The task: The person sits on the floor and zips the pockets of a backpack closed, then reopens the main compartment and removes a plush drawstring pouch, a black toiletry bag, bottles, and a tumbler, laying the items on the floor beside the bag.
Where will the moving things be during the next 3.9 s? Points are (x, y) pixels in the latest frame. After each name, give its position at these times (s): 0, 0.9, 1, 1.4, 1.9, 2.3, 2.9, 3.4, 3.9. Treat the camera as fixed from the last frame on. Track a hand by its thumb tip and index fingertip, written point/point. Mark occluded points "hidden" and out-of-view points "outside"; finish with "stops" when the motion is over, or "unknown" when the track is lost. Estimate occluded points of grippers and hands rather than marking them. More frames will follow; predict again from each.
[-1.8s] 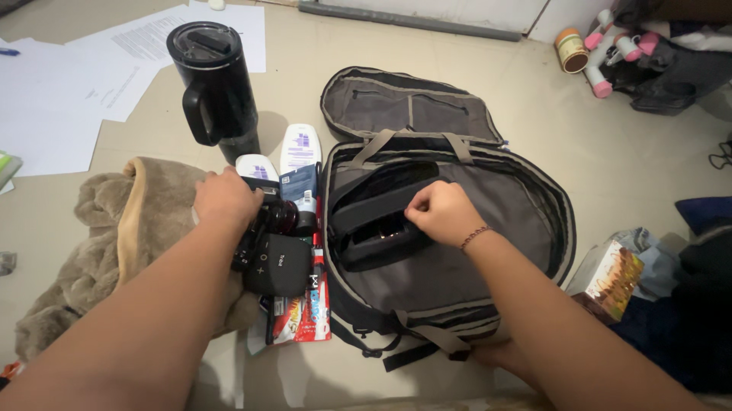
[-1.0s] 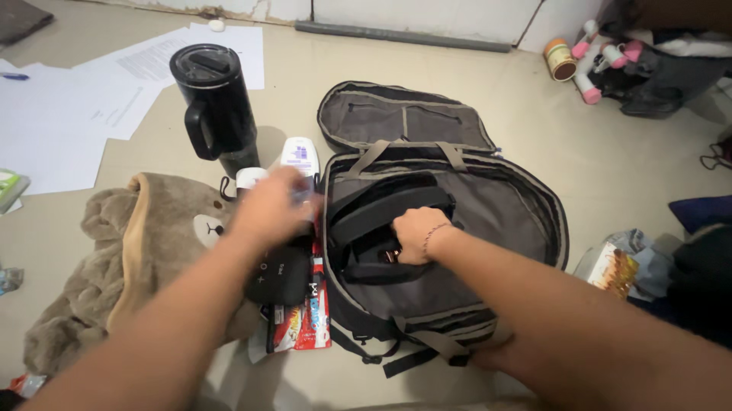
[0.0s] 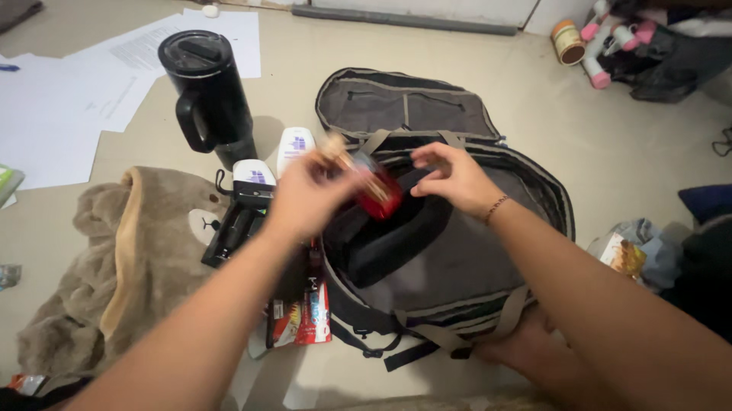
black toiletry bag: (395, 232) (372, 233) (371, 232) (373, 233) (378, 230) (408, 224) (390, 229) (262, 172) (250, 209)
red perfume bottle: (373, 190) (258, 150) (261, 152) (268, 163) (275, 142) (274, 149) stops
gold perfume cap: (333, 148) (249, 137) (253, 140) (254, 139) (266, 123) stops
left hand: (364, 178)/(347, 165) (268, 149)/(237, 133) (270, 151)/(242, 136) (273, 152)/(245, 146) (292, 151)/(274, 146) (362, 241)/(364, 208) (348, 223)/(343, 192) (195, 136)/(210, 124) (199, 197)/(208, 187)
right hand: (417, 192)/(412, 163) (396, 214)/(410, 197) (396, 214)/(409, 197) (397, 213)/(412, 200) (417, 210)/(418, 186) (434, 248)/(452, 232) (411, 246)/(430, 253) (428, 226)/(440, 238) (424, 305)/(434, 293)

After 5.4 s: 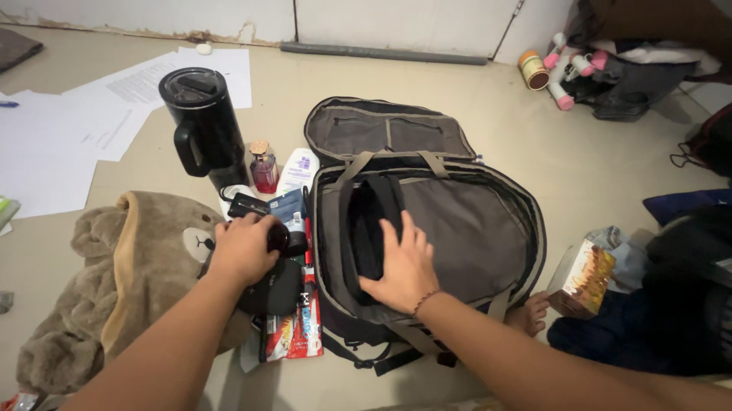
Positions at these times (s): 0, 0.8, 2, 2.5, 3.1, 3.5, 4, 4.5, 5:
black toiletry bag: (372, 237) (373, 233) (377, 224) stops
red perfume bottle: (264, 174) (264, 174) (266, 188) (266, 188) (263, 182) (259, 192) (322, 173) (402, 208) (403, 212)
gold perfume cap: (260, 148) (260, 148) (260, 148) (260, 148) (260, 148) (260, 148) (260, 148) (278, 156) (297, 164)
left hand: (276, 258)/(274, 222) (286, 244)/(273, 215) (259, 181)/(252, 158) (258, 189)/(255, 178) (262, 188)/(256, 188) (257, 185)/(244, 170) (313, 149)/(314, 134) (260, 218)/(272, 206) (252, 229)/(254, 221)
right hand: (365, 279)/(385, 219) (399, 263)/(390, 223) (419, 252)/(401, 250) (412, 250)/(399, 249) (411, 252)/(399, 250) (408, 250)/(398, 248) (374, 221)/(391, 185) (391, 216)/(396, 201) (395, 218)/(398, 205)

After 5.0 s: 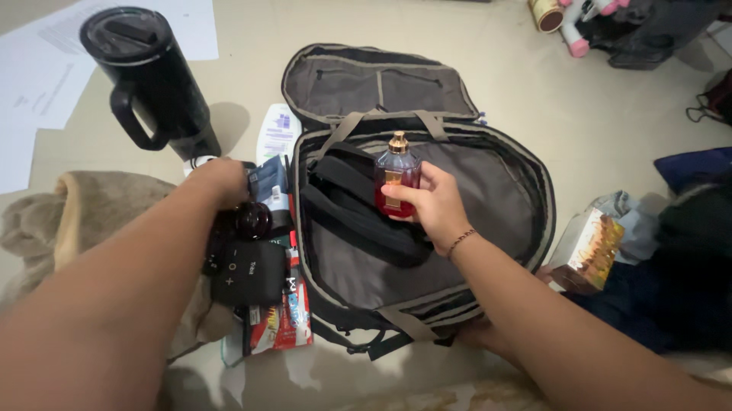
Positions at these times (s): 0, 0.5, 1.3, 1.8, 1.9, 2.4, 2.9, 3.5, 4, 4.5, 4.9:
black toiletry bag: (360, 209) (360, 209) (360, 209) (380, 213) (371, 207) (374, 211) (390, 206) (384, 204) (382, 203) (387, 212) (386, 204)
red perfume bottle: (397, 184) (382, 207) (380, 235) (434, 175) (438, 198) (403, 203) (409, 229) (398, 228) stops
gold perfume cap: (279, 157) (299, 140) (340, 180) (439, 106) (449, 129) (407, 136) (372, 223) hidden hidden hidden hidden
black battery charger: (217, 249) (217, 249) (217, 249) (217, 249) (217, 249) (217, 249) (217, 249) (217, 249) (210, 217) (347, 163) (372, 192)
left hand: (235, 198)/(236, 189) (314, 151)/(310, 115) (336, 189)/(346, 158) (358, 197)/(354, 162) (347, 221)/(348, 184) (360, 236)/(345, 185) (372, 225)/(366, 188) (355, 239)/(343, 190) (225, 226)/(194, 213) (334, 180)/(327, 139) (334, 214)/(310, 195)
right hand: (389, 189)/(391, 174) (382, 185)/(372, 183) (385, 201)/(370, 213) (446, 160)/(414, 166) (447, 174)/(412, 179) (403, 198)/(392, 169) (426, 221)/(420, 215) (411, 213)/(419, 210) (412, 214)/(443, 175) (387, 174)/(385, 154) (389, 192)/(385, 188)

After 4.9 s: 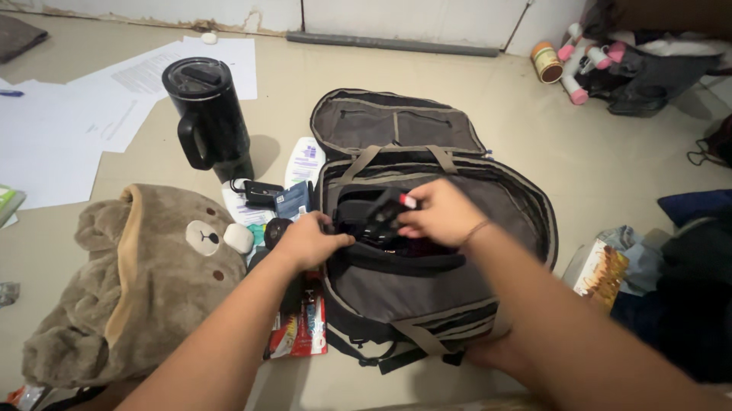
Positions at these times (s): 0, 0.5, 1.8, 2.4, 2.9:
black battery charger: (387, 215) (376, 233) (401, 246) hidden hidden
small black device with strap: (263, 194) (263, 194) (262, 191) (262, 199) (375, 210)
left hand: (349, 238)/(327, 220) (349, 233)/(329, 220) (274, 206)/(277, 185) (260, 202)/(256, 197) (357, 226)/(356, 201)
right hand: (402, 219)/(398, 215) (384, 247)/(381, 233) (414, 232)/(427, 228) (390, 257)/(398, 244) (388, 250)/(407, 239)

